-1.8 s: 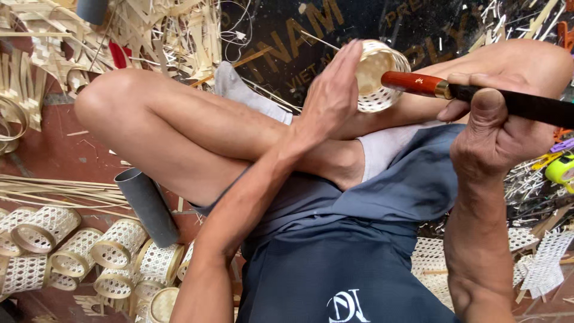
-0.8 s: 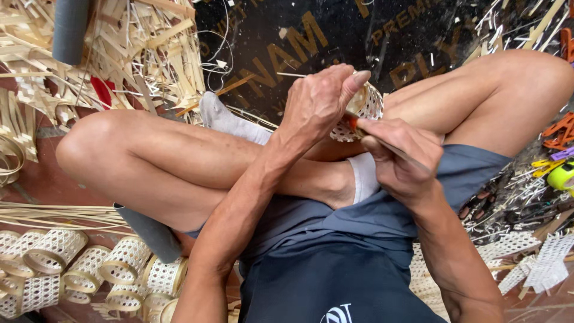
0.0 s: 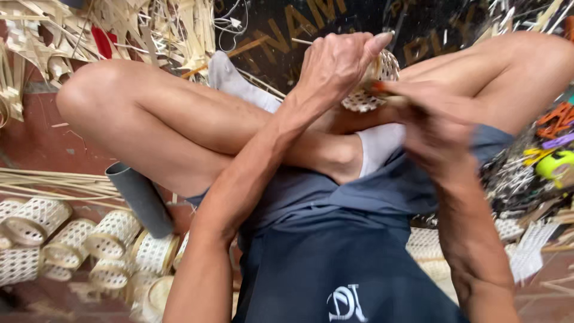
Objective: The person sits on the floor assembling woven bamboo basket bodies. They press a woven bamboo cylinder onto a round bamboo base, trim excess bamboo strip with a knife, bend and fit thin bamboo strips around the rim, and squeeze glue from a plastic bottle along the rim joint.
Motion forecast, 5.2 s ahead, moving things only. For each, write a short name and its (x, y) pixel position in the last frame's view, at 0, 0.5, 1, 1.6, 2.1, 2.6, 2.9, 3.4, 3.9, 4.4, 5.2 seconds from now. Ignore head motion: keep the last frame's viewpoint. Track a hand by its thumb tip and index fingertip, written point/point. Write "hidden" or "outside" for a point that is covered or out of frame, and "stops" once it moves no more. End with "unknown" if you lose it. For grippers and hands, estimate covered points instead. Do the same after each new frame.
woven bamboo basket: (372, 81) (376, 76) (383, 66) (383, 68) (314, 30) (247, 66) (254, 60) (286, 36) (337, 45) (336, 47) (334, 66)
red-handled knife: (408, 101) (407, 97) (452, 123) (428, 90) (458, 32) outside outside stops
left hand: (386, 45)/(379, 51) (387, 39)/(395, 21) (382, 40)/(402, 14) (381, 43)/(401, 18) outside (235, 20)/outside (241, 30)/(279, 4) (261, 49)/(265, 24) (313, 35)/(318, 21) (301, 35)/(303, 29) (318, 25)/(316, 23)
right hand: (395, 100)/(390, 91) (408, 88)/(411, 79) (447, 99)/(452, 89) (428, 70)/(429, 58) outside outside outside (404, 12)/(402, 4) (366, 19)/(359, 17) (368, 29)/(365, 23) (341, 29)/(349, 27)

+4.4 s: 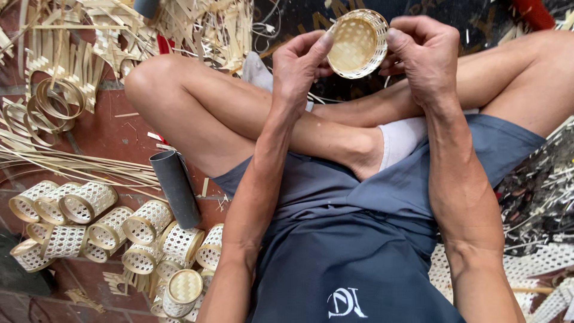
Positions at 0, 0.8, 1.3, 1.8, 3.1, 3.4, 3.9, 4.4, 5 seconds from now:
woven bamboo basket: (357, 43) (355, 60) (361, 14) stops
long gray plastic pipe: (147, 7) (147, 7) (147, 7) outside (409, 77) (405, 89) (475, 217) (469, 77) (458, 147)
flat bamboo rim strip: hidden hidden hidden hidden (476, 177) (454, 187) (459, 136) (419, 120) (411, 174)
left hand: (328, 40)/(330, 37) (343, 31)/(341, 29) (344, 6)/outside outside (363, 97)/(398, 107) (361, 108)/(396, 119) (391, 210)/(400, 205) (402, 120)/(404, 73) (384, 166)/(409, 191)
right hand: (390, 32)/(387, 28) (364, 34)/(372, 32) (418, 1)/outside unknown

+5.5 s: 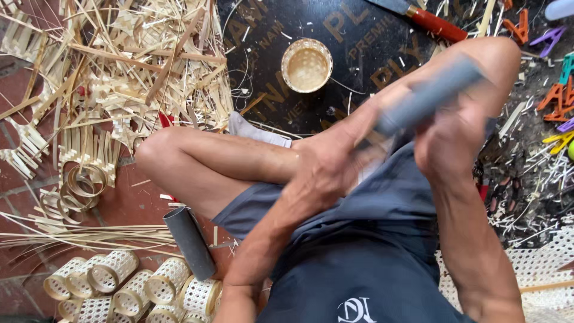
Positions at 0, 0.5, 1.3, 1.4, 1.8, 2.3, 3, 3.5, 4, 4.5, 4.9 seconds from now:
long gray plastic pipe: (417, 103) (399, 114) (389, 138) (348, 129) (181, 112) (224, 95) (223, 108) stops
flat bamboo rim strip: (381, 136) (376, 134) (347, 161) (340, 134) (271, 93) (267, 133) (343, 151) (335, 159) (325, 162) (319, 174) (316, 182)
dark metal pliers: (505, 187) (505, 187) (505, 187) (505, 187) (505, 187) (505, 187) (509, 193) (417, 191) (416, 202) (400, 221) (383, 227)
left hand: (377, 164)/(373, 120) (378, 155)/(363, 111) (347, 178)/(355, 159) (315, 169)/(314, 125) (174, 122)/(170, 118) (217, 104)/(226, 96) (335, 157)/(347, 153) (379, 181)/(387, 175) (382, 185)/(386, 178) (365, 210)/(365, 205) (353, 224)/(349, 216)
right hand: (427, 113)/(386, 122) (392, 143)/(399, 146) (373, 163)/(353, 123) (381, 162)/(327, 112) (259, 150)/(264, 133) (277, 159)/(286, 151) (499, 197)/(519, 195) (432, 215)/(430, 198) (429, 216)/(430, 210) (412, 244)/(406, 237) (406, 259)/(393, 249)

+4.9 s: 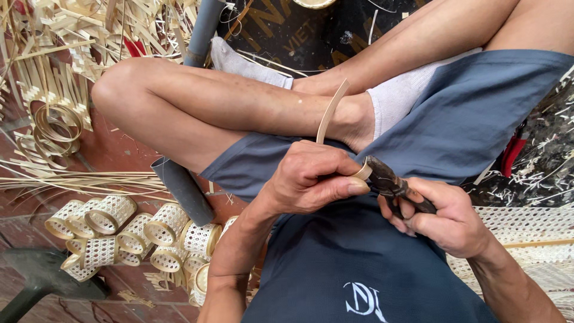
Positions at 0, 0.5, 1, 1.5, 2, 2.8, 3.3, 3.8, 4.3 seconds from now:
flat bamboo rim strip: (321, 136) (318, 140) (318, 142) (311, 149) (295, 117) (275, 119) (279, 123) (294, 123) (309, 106)
dark metal pliers: (394, 187) (385, 188) (384, 190) (421, 189) (427, 139) (375, 156) (358, 166) (344, 170) (380, 166)
left hand: (362, 189)/(358, 178) (359, 195)/(348, 183) (351, 193)/(342, 185) (273, 85)/(287, 70) (329, 133)/(334, 122) (333, 153)/(326, 149) (319, 159)/(312, 159) (285, 169)/(299, 162) (323, 132)/(297, 148)
right hand: (415, 221)/(402, 210) (414, 224)/(376, 203) (412, 222)/(399, 214) (436, 191)/(441, 193) (425, 160)/(432, 144) (393, 193)/(396, 187) (390, 205)/(384, 198) (374, 208)/(370, 200) (411, 193)/(403, 183)

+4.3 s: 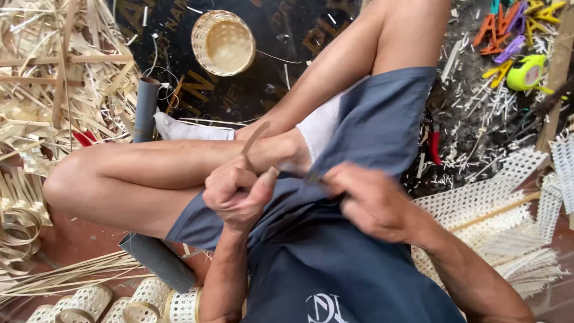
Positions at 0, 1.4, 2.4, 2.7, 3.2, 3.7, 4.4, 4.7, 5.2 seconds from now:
woven bamboo basket: (222, 43) (246, 51) (246, 70) (246, 70) (246, 70) (266, 74) (271, 76) (268, 75) (266, 79)
flat bamboo rim strip: (248, 151) (399, 108) (321, 84) (303, 97) (300, 112) (279, 86) (261, 51) (259, 52) (256, 54)
left hand: (265, 169)/(248, 189) (221, 47)/(221, 43) (203, 133)/(212, 119) (235, 140)/(242, 132) (204, 151)/(219, 143) (271, 116)/(272, 102) (275, 106)/(275, 94) (273, 102)/(271, 94) (269, 110)/(271, 100)
right hand: (361, 200)/(351, 194) (521, 124)/(490, 132) (426, 26)/(404, 31) (366, 83)/(349, 75) (371, 71)/(351, 80) (314, 96)/(308, 89) (307, 96)/(296, 89) (307, 99)/(300, 91) (301, 100)/(294, 91)

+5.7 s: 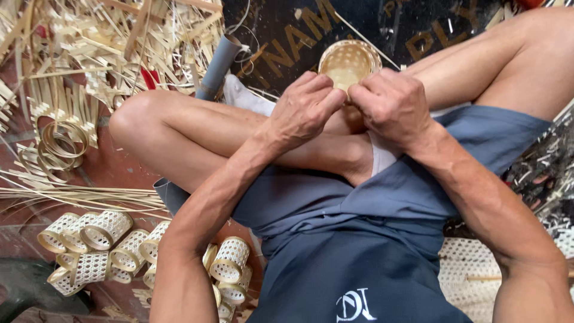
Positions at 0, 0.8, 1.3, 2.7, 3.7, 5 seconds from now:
woven bamboo basket: (350, 70) (355, 79) (362, 96) (352, 150) (351, 147) (357, 169)
flat bamboo rim strip: (350, 45) (360, 58) (376, 92) (343, 114) (347, 112) (362, 181)
left hand: (336, 104)/(337, 101) (345, 134)/(341, 128) (353, 165)/(354, 158) (339, 181)/(343, 168) (339, 174)/(353, 162) (341, 169)/(336, 168)
right hand: (357, 99)/(358, 94) (370, 125)/(375, 117) (376, 150)/(382, 143) (369, 174)/(364, 157) (365, 162)/(358, 152) (366, 174)/(380, 173)

